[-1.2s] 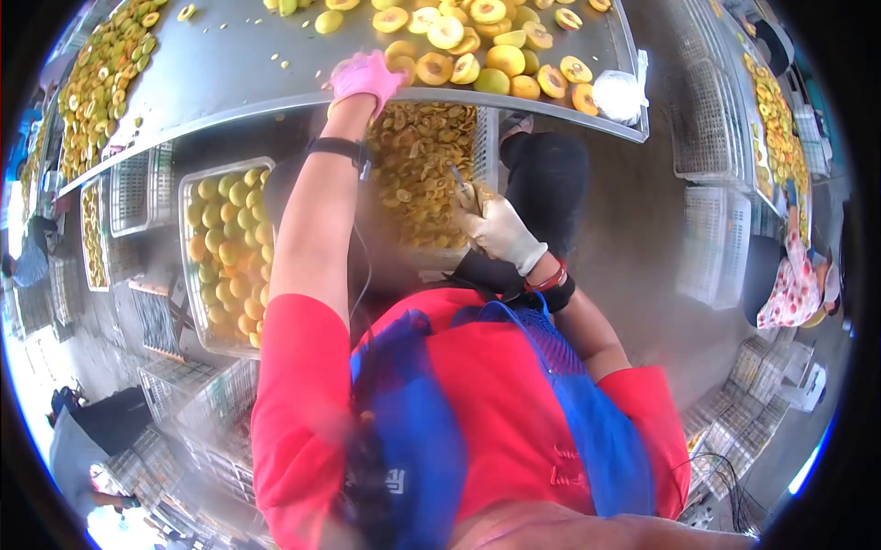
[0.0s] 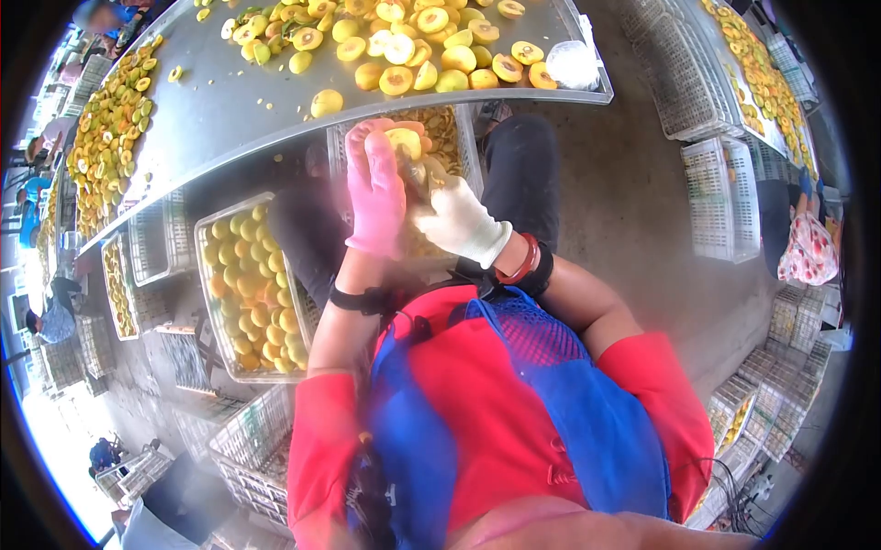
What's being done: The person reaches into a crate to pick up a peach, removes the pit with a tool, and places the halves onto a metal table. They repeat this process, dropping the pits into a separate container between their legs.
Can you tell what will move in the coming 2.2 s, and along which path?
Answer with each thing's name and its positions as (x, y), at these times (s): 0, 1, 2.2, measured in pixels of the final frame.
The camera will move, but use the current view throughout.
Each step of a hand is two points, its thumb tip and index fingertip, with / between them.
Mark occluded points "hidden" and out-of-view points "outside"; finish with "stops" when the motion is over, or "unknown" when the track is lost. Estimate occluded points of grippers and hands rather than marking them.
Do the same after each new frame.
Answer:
metal pitting knife: (412, 175) (415, 207) (424, 191)
yellow peach half: (403, 143) (407, 177) hidden
left hand: (373, 135)/(389, 124) (387, 167)/(407, 154) (235, 306)/(230, 312)
right hand: (410, 195)/(411, 172) (416, 234)/(413, 234) (424, 215)/(426, 208)

